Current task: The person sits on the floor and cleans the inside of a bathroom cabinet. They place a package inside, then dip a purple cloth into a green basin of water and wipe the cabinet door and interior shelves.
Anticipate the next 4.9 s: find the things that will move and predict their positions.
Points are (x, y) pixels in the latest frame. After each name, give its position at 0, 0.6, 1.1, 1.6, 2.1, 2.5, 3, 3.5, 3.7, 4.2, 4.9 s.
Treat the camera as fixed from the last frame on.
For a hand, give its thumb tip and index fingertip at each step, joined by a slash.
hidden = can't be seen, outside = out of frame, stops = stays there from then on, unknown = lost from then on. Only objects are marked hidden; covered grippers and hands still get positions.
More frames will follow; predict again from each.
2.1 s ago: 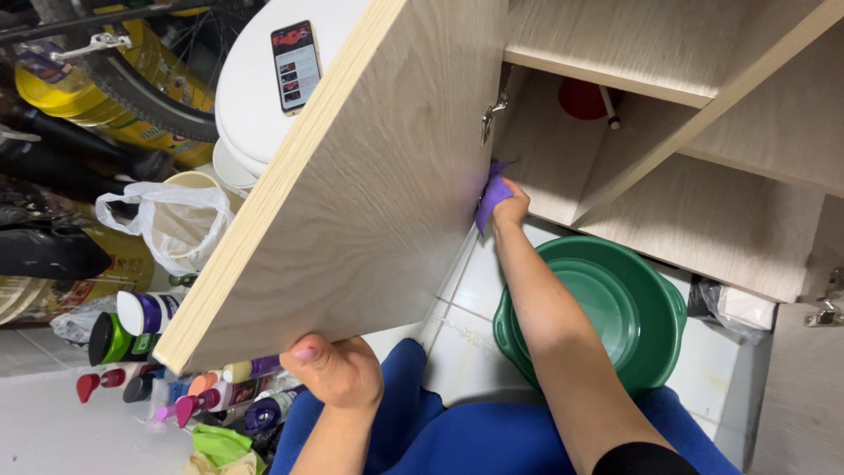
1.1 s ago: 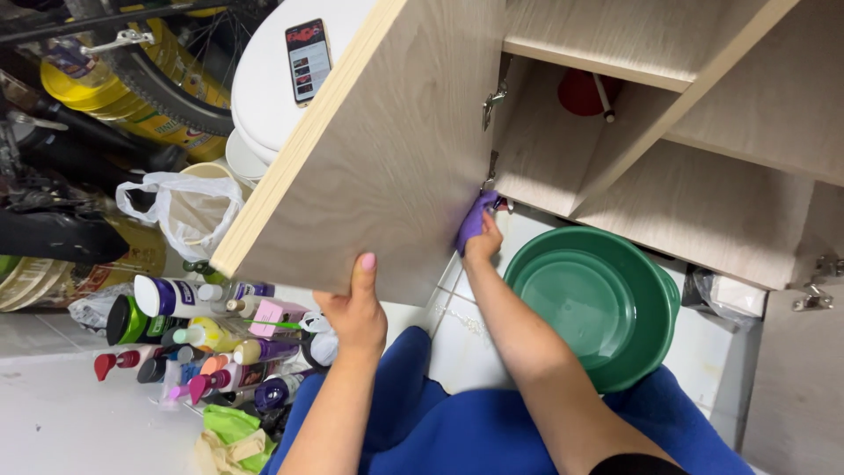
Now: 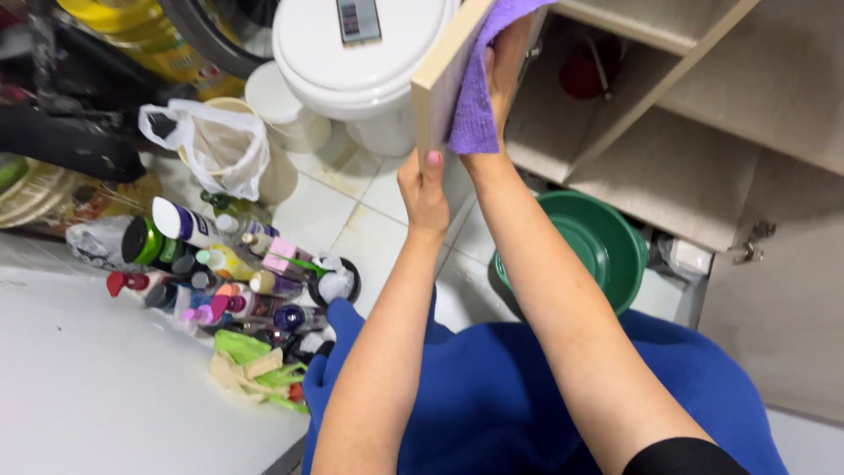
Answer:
purple cloth: (477, 79) (489, 153) (487, 181) (476, 179) (490, 59) (491, 21) (484, 104) (463, 177) (459, 199) (453, 225) (468, 164)
light wood cabinet door: (451, 79) (451, 119) (443, 108) (456, 85) (462, 63) (526, 49) (485, 57) (471, 97) (466, 98) (454, 97) (467, 84)
left hand: (431, 156)/(444, 142) (424, 161)/(436, 172) (423, 172)/(435, 184) (424, 160)/(437, 169) (438, 149)/(454, 141) (427, 143)/(460, 122) (431, 145)/(455, 131) (419, 151)/(445, 137) (414, 153)/(443, 137) (400, 157)/(424, 135) (408, 145)/(430, 122)
right hand: (484, 54)/(514, 3) (460, 141)/(466, 125) (484, 166)/(467, 159) (483, 157)/(460, 149) (474, 60)/(484, 26) (472, 50)/outside (442, 139)/(480, 95) (437, 170)/(455, 151) (441, 179)/(452, 160) (458, 200)/(448, 188) (445, 151)/(459, 135)

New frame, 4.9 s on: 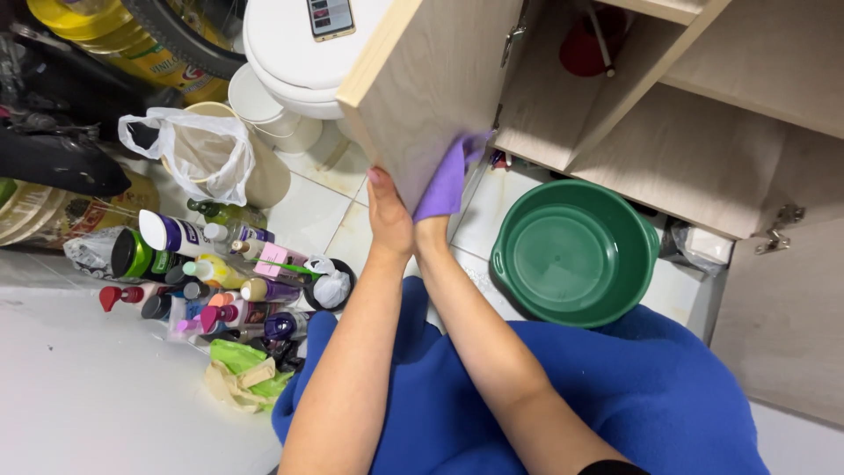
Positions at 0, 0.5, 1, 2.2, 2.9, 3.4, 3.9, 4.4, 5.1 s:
purple cloth: (447, 178) (418, 99) (435, 172) (468, 134) (466, 126) (458, 214) (480, 136) (459, 67) (462, 189)
light wood cabinet door: (433, 95) (439, 83) (418, 91) (422, 73) (422, 73) (422, 66) (433, 66) (426, 75) (415, 73)
left hand: (371, 174)/(397, 139) (377, 176)/(420, 158) (354, 179)/(385, 147) (470, 193)/(373, 163) (490, 200)/(417, 153) (471, 204)/(392, 164) (479, 206)/(413, 167) (484, 216)/(417, 175) (468, 205)/(404, 156)
right hand: (419, 168)/(434, 147) (380, 121)/(440, 32) (393, 176)/(432, 139) (455, 133)/(427, 112) (456, 176)/(446, 147) (460, 191)/(440, 189) (466, 115)/(438, 103) (434, 127)/(421, 68) (465, 182)/(444, 179)

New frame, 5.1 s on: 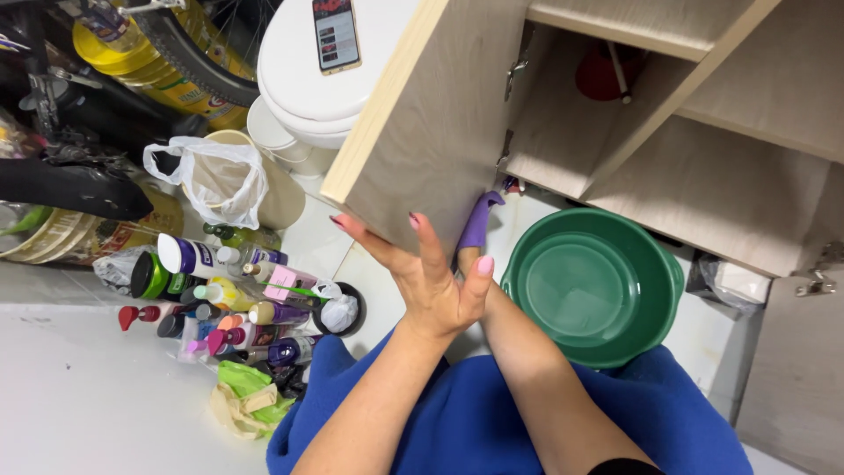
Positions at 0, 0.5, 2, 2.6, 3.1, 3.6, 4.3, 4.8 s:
purple cloth: (477, 220) (481, 209) (504, 159) (479, 217) (461, 246) (460, 66) (460, 211) (533, 307)
light wood cabinet door: (430, 129) (427, 125) (413, 127) (419, 129) (439, 111) (428, 138) (451, 145) (454, 173)
left hand: (485, 261)/(417, 217) (474, 246)/(413, 201) (454, 236)/(378, 190) (463, 248)/(395, 199) (480, 253)/(412, 206) (448, 298)/(358, 233) (396, 287)/(361, 215) (478, 298)/(405, 250)
right hand: (480, 214)/(459, 209) (488, 194)/(460, 195) (503, 153)/(493, 144) (460, 195)/(437, 194) (437, 217)/(412, 209) (456, 49)/(444, 3) (401, 274)/(409, 248) (549, 270)/(545, 287)

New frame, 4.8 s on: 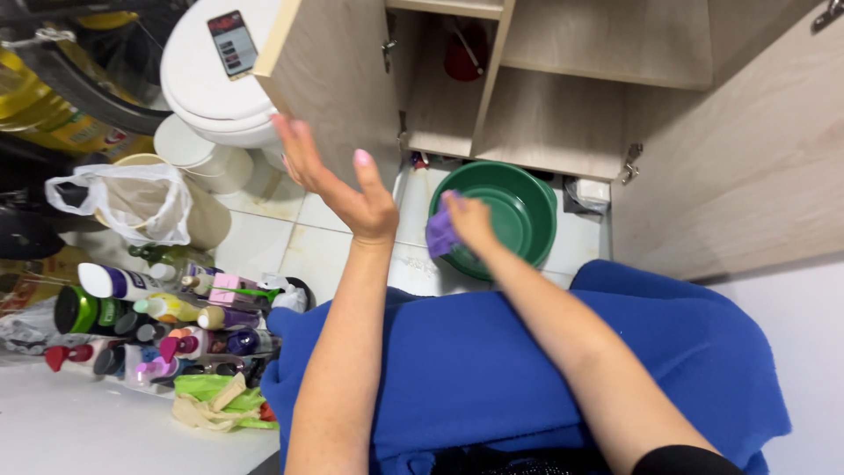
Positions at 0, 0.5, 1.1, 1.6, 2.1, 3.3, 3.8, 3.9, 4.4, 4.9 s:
purple cloth: (443, 230) (524, 247) (489, 213) (485, 223) (493, 230) (495, 236) (490, 224) (488, 223) (494, 241) (508, 196)
left hand: (364, 156)/(304, 123) (473, 255)/(456, 225) (488, 263)/(478, 231) (488, 281)/(482, 251) (490, 277)/(484, 247) (489, 272)/(480, 243) (486, 273)/(479, 244) (487, 274)/(480, 245) (483, 274)/(476, 246) (496, 202)/(489, 194)
right hand: (446, 194)/(450, 213) (523, 234)/(534, 222) (497, 242)/(489, 217) (489, 242)/(480, 224) (490, 226)/(494, 215) (498, 226)/(494, 224) (508, 223)/(502, 216) (501, 224)/(498, 209) (500, 246)/(497, 233) (517, 206)/(514, 195)

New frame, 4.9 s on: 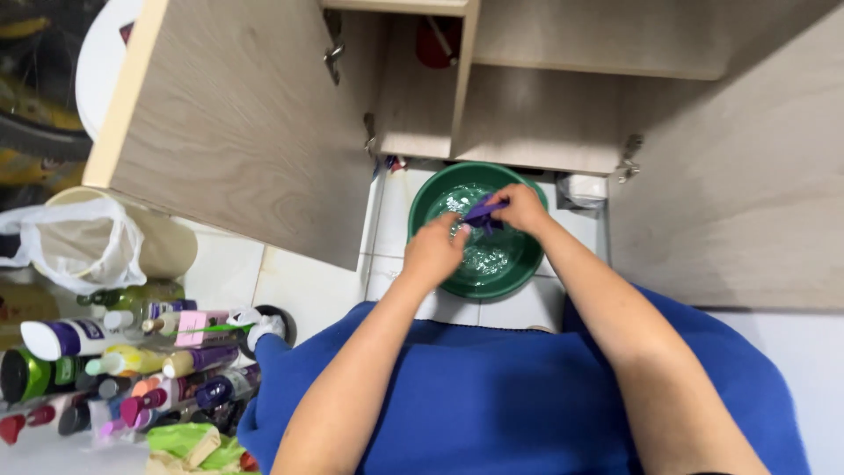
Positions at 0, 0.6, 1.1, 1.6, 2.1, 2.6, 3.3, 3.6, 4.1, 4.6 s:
purple cloth: (483, 212) (505, 200) (478, 186) (499, 168) (500, 165) (496, 166) (490, 168) (488, 169) (502, 159) (497, 160)
left hand: (466, 229)/(458, 217) (483, 183)/(496, 182) (486, 183)/(478, 177) (485, 181)/(469, 175) (451, 177)/(461, 180) (453, 174)/(468, 178) (457, 172)/(472, 176) (452, 171)/(464, 172) (457, 171)/(460, 169) (468, 177)/(472, 179)
right hand: (495, 217)/(491, 205) (508, 193)/(512, 190) (493, 168)/(486, 162) (485, 163)/(483, 159) (486, 154)/(481, 170) (484, 141)/(488, 164) (486, 137)/(491, 158) (480, 141)/(482, 149) (490, 152)/(485, 151) (516, 132)/(508, 159)

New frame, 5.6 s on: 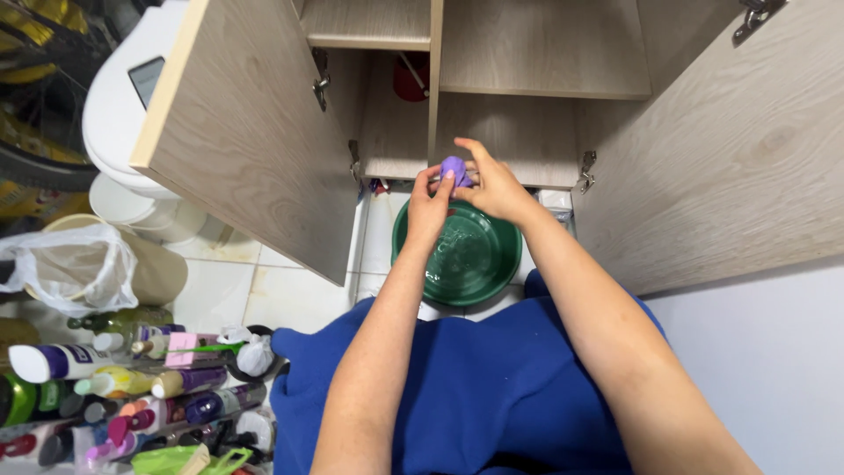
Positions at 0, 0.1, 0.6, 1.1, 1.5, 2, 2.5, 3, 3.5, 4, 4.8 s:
purple cloth: (455, 172) (460, 178) (478, 194) (527, 220) (578, 237) (655, 211) outside outside outside outside outside
light wood cabinet door: (719, 165) (719, 165) (719, 165) (719, 165) (719, 165) (719, 165) outside outside outside outside outside
left hand: (449, 177)/(445, 171) (455, 175)/(450, 176) (447, 174)/(449, 194) (507, 199)/(513, 208) (603, 226)/(610, 225) (703, 184)/(710, 186) outside outside outside outside outside
right hand: (454, 194)/(456, 148) (459, 200)/(469, 159) (522, 189)/(539, 184) (601, 184)/(613, 184) (632, 214)/(655, 191) outside outside outside outside outside outside

